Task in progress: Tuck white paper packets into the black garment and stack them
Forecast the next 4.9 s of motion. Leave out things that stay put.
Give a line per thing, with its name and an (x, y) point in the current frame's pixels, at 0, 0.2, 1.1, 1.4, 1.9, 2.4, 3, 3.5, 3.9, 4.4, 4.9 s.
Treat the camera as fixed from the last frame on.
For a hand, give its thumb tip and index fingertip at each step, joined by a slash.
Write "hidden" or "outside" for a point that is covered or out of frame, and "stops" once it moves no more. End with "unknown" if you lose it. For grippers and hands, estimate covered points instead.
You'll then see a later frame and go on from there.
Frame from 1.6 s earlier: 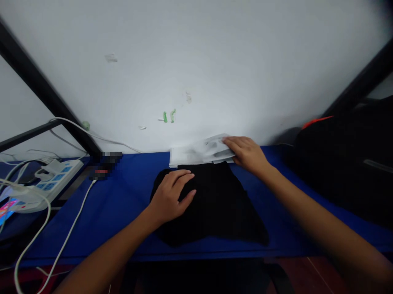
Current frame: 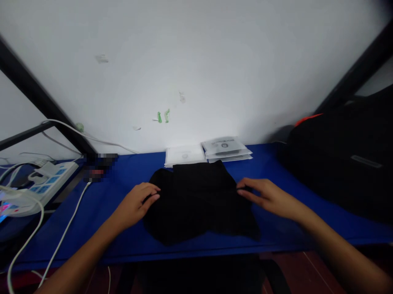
pair of black socks: (198, 196) (196, 182) (196, 187) (195, 185) (192, 187) (192, 186) (190, 184) (197, 187) (197, 185) (200, 181) (207, 182)
left hand: (157, 195)/(158, 198) (163, 181)/(166, 177) (181, 204)/(184, 200) (162, 178)/(160, 168) (158, 198)/(158, 202) (156, 197)/(151, 195) (163, 169)/(156, 157) (186, 187)/(187, 173) (177, 190)/(166, 188) (186, 185)/(190, 178) (195, 190)/(198, 185)
right hand: (239, 191)/(237, 194) (227, 177)/(223, 172) (240, 194)/(235, 195) (230, 191)/(229, 193) (224, 197)/(219, 198) (225, 196)/(220, 194) (220, 206)/(213, 197) (221, 206)/(214, 198) (222, 206)/(215, 198) (224, 202)/(217, 194) (222, 199)/(214, 184)

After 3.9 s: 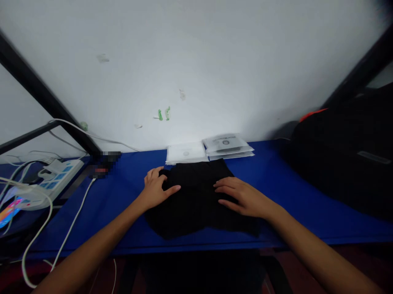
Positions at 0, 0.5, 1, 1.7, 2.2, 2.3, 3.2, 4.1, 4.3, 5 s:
white printed packet: (187, 152) (187, 152) (187, 152) (187, 153) (197, 164) (194, 165) (195, 174) (190, 171) (194, 170) (192, 173)
pair of black socks: (195, 181) (196, 178) (204, 178) (210, 189) (195, 181) (195, 183) hidden hidden hidden hidden
left hand: (177, 187)/(167, 184) (186, 182)/(190, 175) (195, 187)/(198, 182) (174, 159)/(177, 160) (184, 184)/(193, 166) (184, 187)/(195, 168) (188, 193)/(198, 177) (180, 178)/(180, 184) (177, 176)/(175, 182) (181, 181)/(182, 179)
right hand: (221, 202)/(214, 195) (224, 198)/(217, 190) (222, 195)/(214, 181) (231, 199)/(210, 191) (215, 190)/(196, 178) (213, 188)/(196, 177) unknown

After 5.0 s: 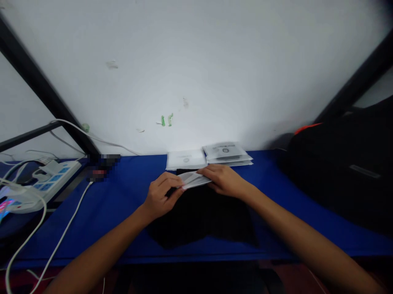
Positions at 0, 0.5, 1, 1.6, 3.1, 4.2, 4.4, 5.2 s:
white printed packet: (194, 180) (231, 147) stops
pair of black socks: (203, 218) (203, 218) (203, 218) (196, 213) (203, 187) (193, 194) (193, 194) (204, 190)
left hand: (183, 187)/(185, 186) (194, 207)/(195, 195) (190, 219)/(192, 199) (157, 235)/(160, 236) (176, 190)/(180, 190) (160, 202)/(161, 190) (160, 203)/(157, 195) (191, 192)/(194, 186)
right hand: (210, 181)/(196, 173) (238, 156)/(226, 146) (231, 170)/(221, 157) (246, 233)/(238, 234) (234, 186)/(229, 185) (227, 204)/(224, 204) (228, 204)/(224, 204) (226, 210)/(220, 205)

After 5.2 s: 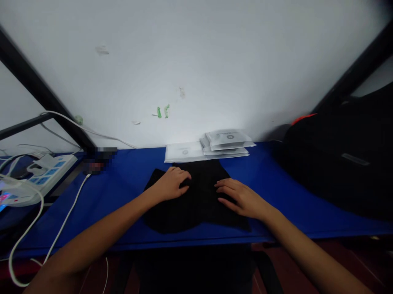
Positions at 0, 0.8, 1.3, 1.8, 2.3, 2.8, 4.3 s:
white printed packet: (184, 151) (184, 151) (184, 151) (184, 151) (185, 151) (185, 152) (184, 166)
pair of black socks: (200, 180) (196, 179) (197, 180) (201, 175) (200, 176) (197, 182) (190, 182)
left hand: (187, 184)/(191, 177) (177, 180)/(170, 177) (183, 194)/(191, 182) (190, 180)/(196, 173) (179, 159)/(179, 159) (176, 159)/(178, 160) (176, 184)/(190, 174)
right hand: (221, 199)/(216, 194) (223, 198)/(217, 192) (224, 197)/(218, 190) (208, 188)/(203, 167) (213, 187)/(198, 178) (209, 196)/(194, 183) (203, 184)/(190, 175)

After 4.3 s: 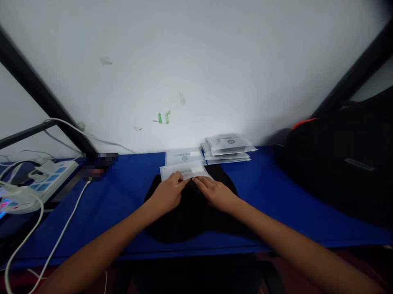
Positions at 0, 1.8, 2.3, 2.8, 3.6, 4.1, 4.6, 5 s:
white printed packet: (185, 171) (185, 177) (191, 170) (187, 172) (212, 143) (226, 139) (231, 137) (231, 137)
pair of black socks: hidden (194, 219) (194, 219) (194, 219) (194, 219) (194, 219) (194, 219) (194, 206)
left hand: (178, 189)/(191, 179) (177, 197)/(198, 180) (177, 184)/(182, 186) (175, 182)/(176, 186) (186, 196)/(191, 187) (192, 211)/(194, 191) (183, 214)/(187, 206) (160, 239)/(167, 230)

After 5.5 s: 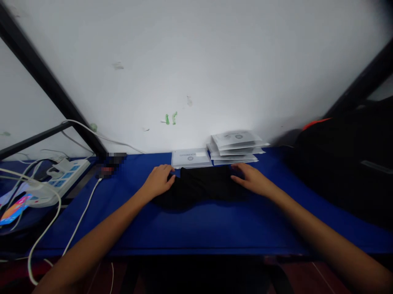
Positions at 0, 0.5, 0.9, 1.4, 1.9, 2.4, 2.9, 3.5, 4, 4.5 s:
pair of black socks: (201, 185) (204, 183) (199, 194) (191, 196) (192, 197) (200, 190) (198, 188) (191, 181) (192, 182) (208, 186)
left hand: (174, 176)/(175, 173) (182, 173)/(183, 172) (171, 185)/(170, 174) (157, 194)/(159, 199) (157, 197)/(154, 194) (173, 182)/(176, 173) (169, 184)/(162, 178) (177, 182)/(182, 176) (190, 196)/(196, 188) (203, 187)/(202, 180)
right hand: (232, 176)/(230, 169) (228, 170)/(224, 167) (238, 203)/(236, 200) (231, 200)/(227, 198) (233, 201)/(228, 196) (227, 213)/(216, 199) (227, 213)/(217, 200) (229, 213)/(219, 194) (228, 212)/(218, 195) (217, 197)/(207, 183)

